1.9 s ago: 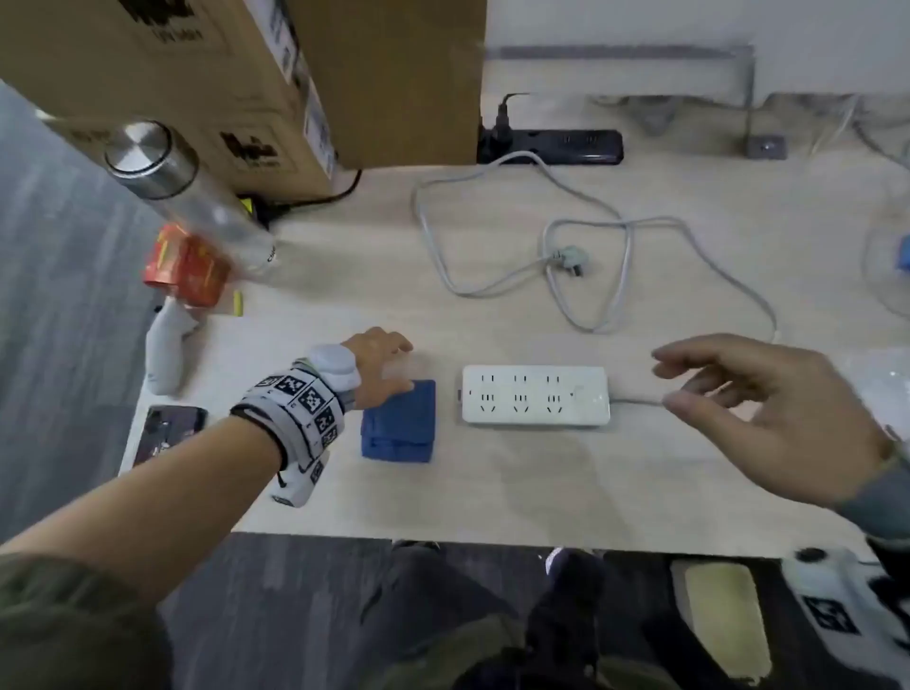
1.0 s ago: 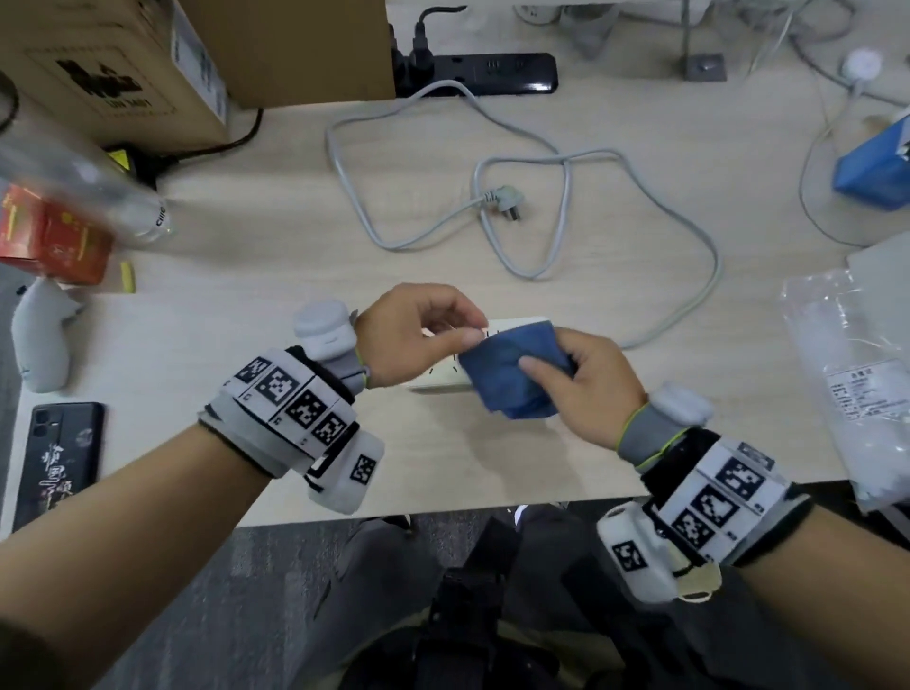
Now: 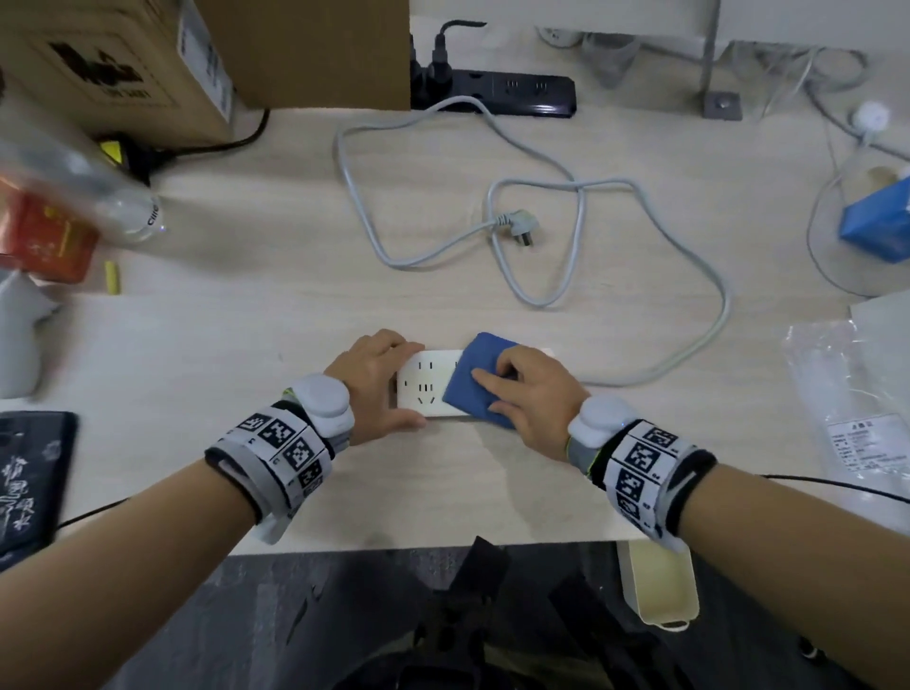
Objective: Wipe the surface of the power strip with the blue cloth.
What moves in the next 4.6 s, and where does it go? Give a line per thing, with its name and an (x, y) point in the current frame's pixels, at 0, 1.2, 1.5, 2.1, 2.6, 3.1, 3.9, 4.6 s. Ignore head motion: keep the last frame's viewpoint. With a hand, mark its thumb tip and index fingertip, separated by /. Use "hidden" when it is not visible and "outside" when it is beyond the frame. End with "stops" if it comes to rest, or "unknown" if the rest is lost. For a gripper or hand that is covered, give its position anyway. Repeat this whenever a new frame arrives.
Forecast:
blue cloth: (481, 378) (491, 377) (434, 385) (418, 383) (452, 373) (539, 387) (534, 339) (451, 331)
white power strip with grey cord: (476, 383) (473, 383) (476, 384) (477, 380) (477, 381) (482, 381) (496, 345) (482, 334)
left hand: (427, 423)/(424, 351) (423, 421)/(424, 354) (428, 421)/(426, 358) (432, 424)/(422, 362) (424, 425)/(423, 358) (426, 424)/(428, 352) (426, 349)/(434, 324) (412, 348)/(415, 331)
right hand: (495, 402)/(482, 380) (511, 392)/(481, 383) (447, 410)/(428, 395) (434, 417)/(412, 383) (465, 404)/(448, 371) (584, 419)/(546, 390) (566, 355)/(547, 327) (463, 375)/(444, 330)

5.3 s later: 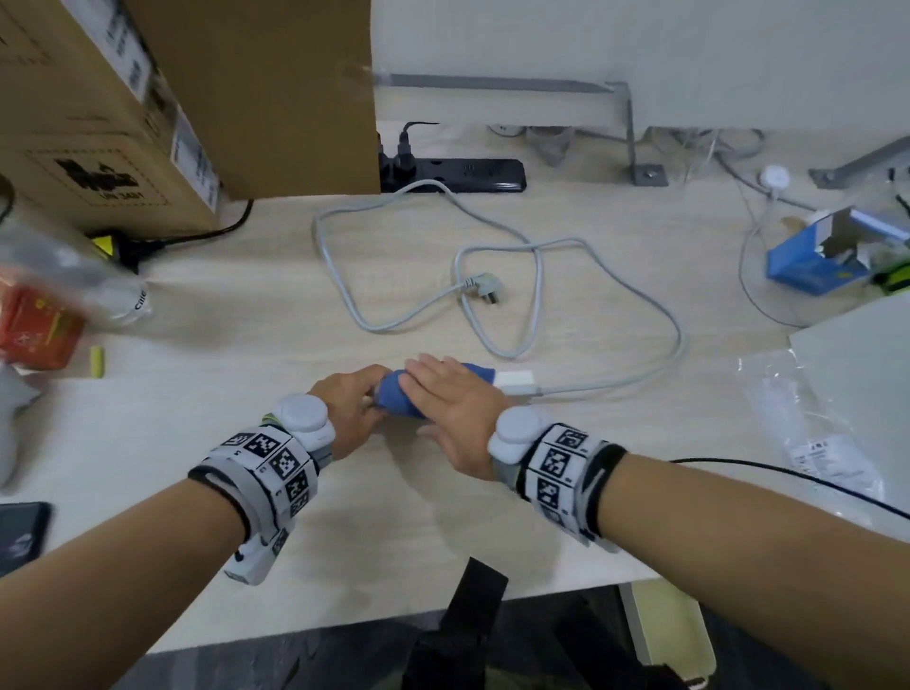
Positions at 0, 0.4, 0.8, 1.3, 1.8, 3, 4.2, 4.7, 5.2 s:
blue cloth: (417, 390) (513, 386) (432, 390) (507, 395) (512, 447) (519, 416) (416, 418) (515, 410) (474, 414)
white power strip with grey cord: (458, 386) (458, 387) (456, 386) (456, 396) (459, 432) (464, 419) (469, 414) (458, 416) (452, 418)
left hand: (400, 408)/(398, 388) (403, 409)/(400, 386) (397, 409)/(398, 388) (402, 422)/(407, 394) (405, 474)/(400, 390) (416, 438)/(404, 412) (402, 430)/(392, 420) (409, 441)/(396, 414) (406, 439)/(390, 415)
right hand: (432, 431)/(414, 384) (562, 395)/(521, 370) (458, 416)/(428, 388) (529, 404)/(518, 389) (524, 447)/(515, 449) (542, 422)/(527, 396) (455, 457)/(421, 427) (561, 430)/(526, 408) (503, 452)/(482, 437)

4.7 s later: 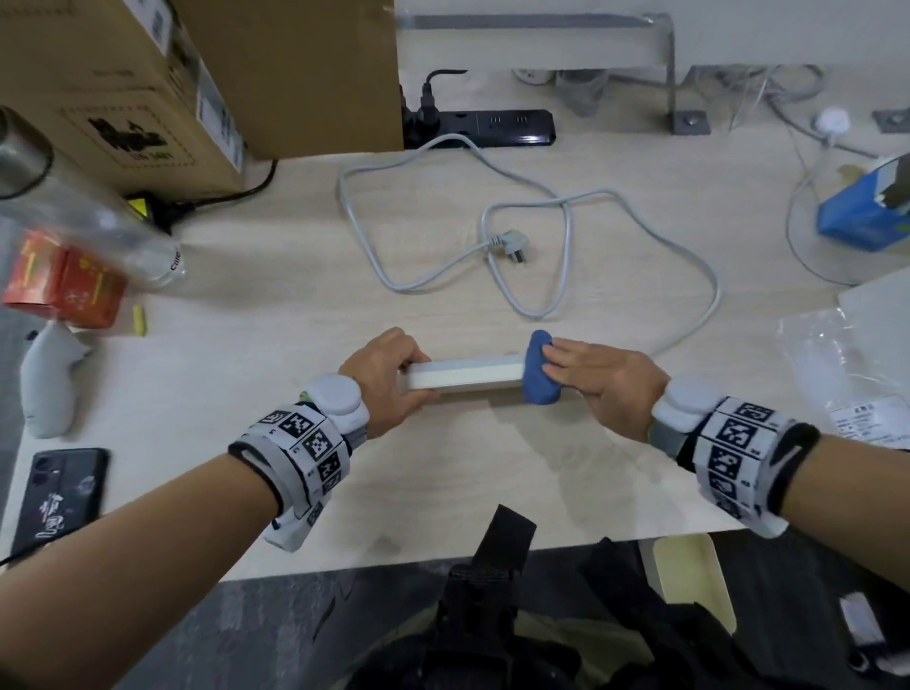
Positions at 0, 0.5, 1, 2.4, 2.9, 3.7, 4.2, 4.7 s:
blue cloth: (540, 368) (500, 370) (551, 351) (561, 330) (514, 374) (510, 380) (424, 396) (502, 380)
white power strip with grey cord: (483, 373) (478, 374) (483, 386) (459, 381) (470, 386) stops
left hand: (435, 397)/(422, 370) (432, 395)/(416, 371) (428, 378)/(427, 370) (422, 439)/(397, 349) (423, 425)/(416, 356) (421, 424)/(418, 361) (415, 421)/(419, 365) (422, 428)/(418, 361)
right hand: (587, 389)/(552, 366) (529, 408)/(507, 393) (578, 347)/(556, 333) (585, 325)/(563, 306) (547, 394)/(517, 362) (529, 372)/(539, 383) (452, 428)/(409, 405) (526, 407)/(485, 372)

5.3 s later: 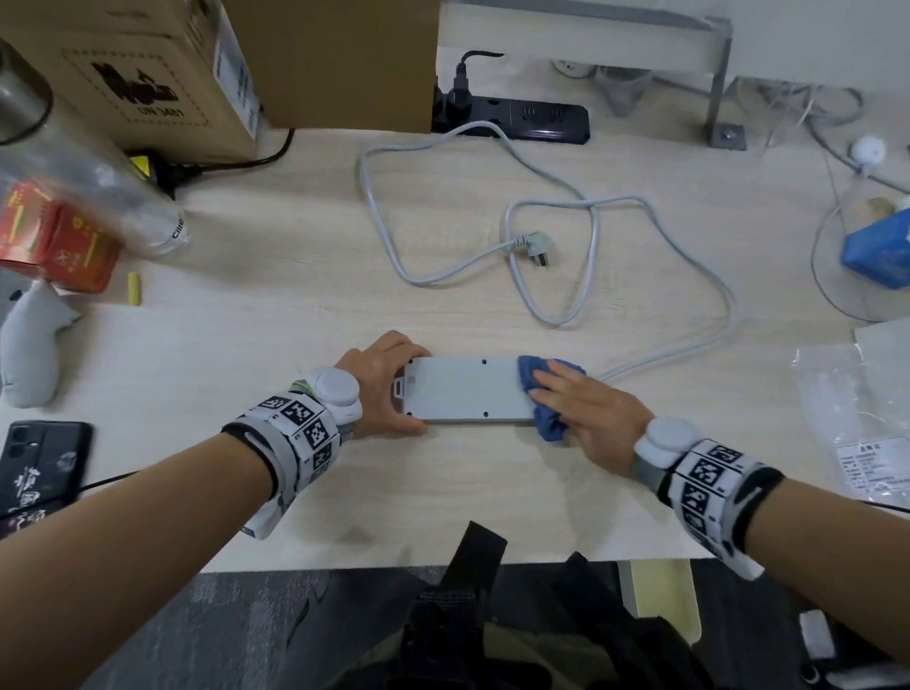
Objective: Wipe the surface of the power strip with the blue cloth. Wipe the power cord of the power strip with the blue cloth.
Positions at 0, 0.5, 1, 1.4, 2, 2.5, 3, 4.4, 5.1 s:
blue cloth: (545, 393) (531, 390) (438, 387) (495, 385) (564, 372) (651, 347) (656, 330) (647, 303) (674, 312)
white power strip with grey cord: (481, 388) (477, 388) (482, 388) (478, 389) (485, 386) (495, 382) (529, 326) (583, 351) (514, 375)
left hand: (428, 429)/(429, 362) (428, 427)/(424, 362) (431, 426)/(427, 365) (432, 428)/(426, 364) (431, 431)/(429, 362) (542, 442)/(534, 348) (567, 372)/(548, 286) (608, 405)/(592, 313) (523, 421)/(542, 334)
right hand: (558, 403)/(534, 389) (541, 413)/(514, 383) (449, 422)/(426, 400) (506, 414)/(478, 383) (582, 378)/(554, 349) (663, 347)/(646, 335) (672, 320)/(656, 319) (655, 296)/(635, 307) (690, 301)/(681, 295)

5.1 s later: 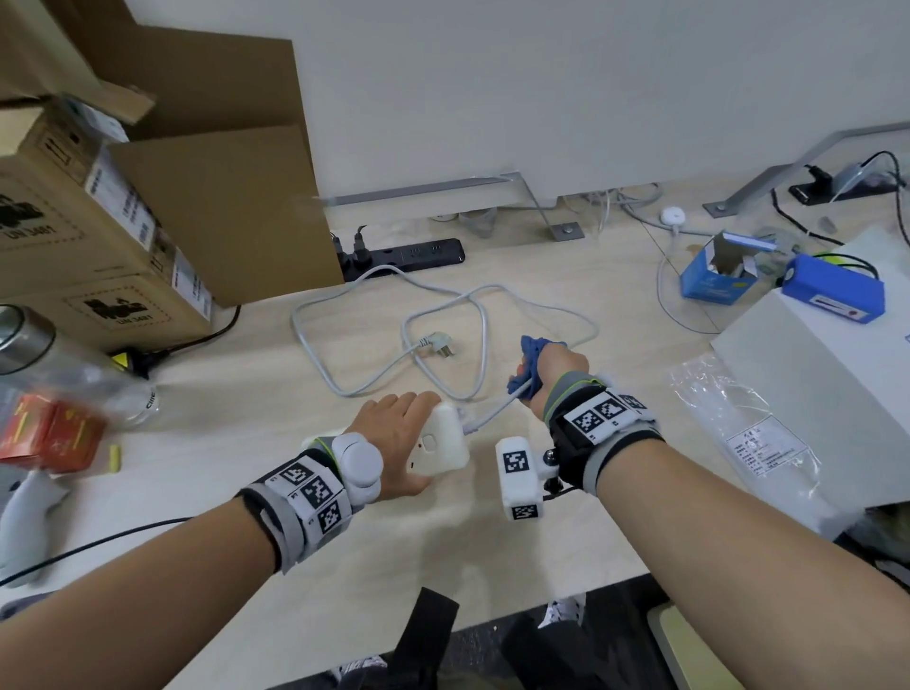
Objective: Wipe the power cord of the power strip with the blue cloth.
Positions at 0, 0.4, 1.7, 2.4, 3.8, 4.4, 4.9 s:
blue cloth: (530, 366) (527, 336) (534, 359) (485, 375) (517, 380) (516, 368) (473, 397)
white power strip with grey cord: (419, 444) (394, 444) (377, 481) (336, 467) (351, 476) (310, 477) (321, 471)
left hand: (434, 479)/(435, 407) (416, 479)/(414, 397) (406, 502)/(416, 439) (470, 402)/(478, 423) (497, 457)/(474, 480) (473, 452)/(473, 451) (472, 428)/(466, 452)
right hand: (540, 355)/(529, 352) (554, 313)/(526, 325) (545, 345)/(527, 351) (476, 382)/(478, 375) (528, 364)/(517, 373) (527, 343)/(515, 360) (473, 380)/(468, 402)

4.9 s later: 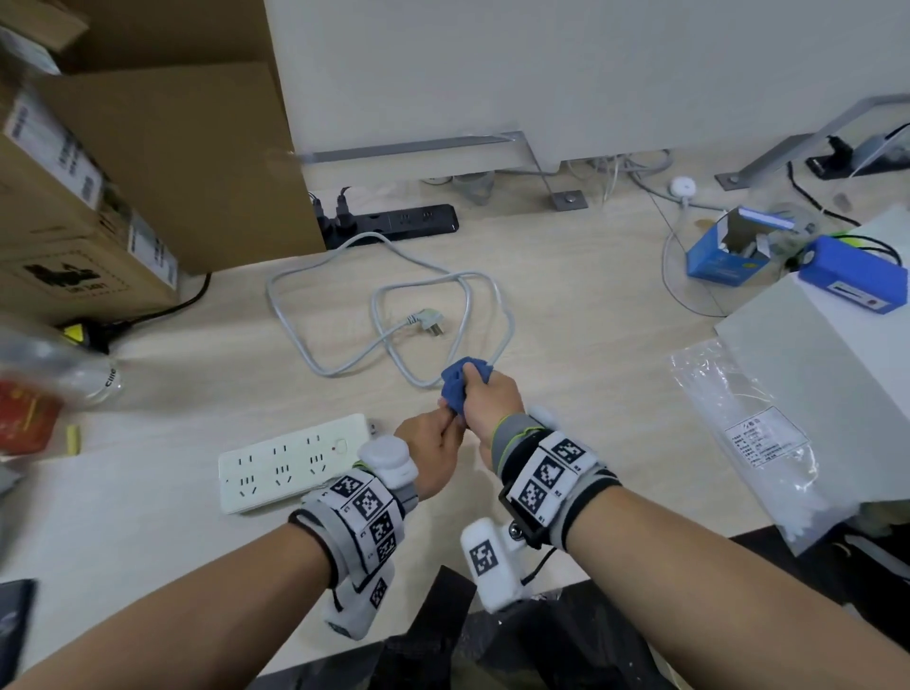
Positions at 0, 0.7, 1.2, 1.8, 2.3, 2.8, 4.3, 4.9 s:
blue cloth: (462, 383) (520, 350) (489, 367) (530, 339) (569, 307) (530, 349) (585, 284) (521, 282)
white power strip with grey cord: (296, 462) (218, 452) (216, 449) (180, 440) (152, 434) (158, 433) (146, 430) (145, 433)
left hand: (461, 417)/(454, 442) (431, 478)/(435, 460) (489, 397)/(493, 424) (458, 473)/(428, 492) (490, 404)/(480, 393) (523, 378)/(512, 403) (448, 403)/(396, 419) (505, 322)/(497, 316)
right hand: (463, 365)/(457, 388) (533, 335)/(528, 347) (497, 354)/(488, 372) (536, 313)/(533, 317) (581, 287)/(562, 288) (541, 319)/(520, 340) (594, 274)/(585, 272) (539, 261)/(516, 278)

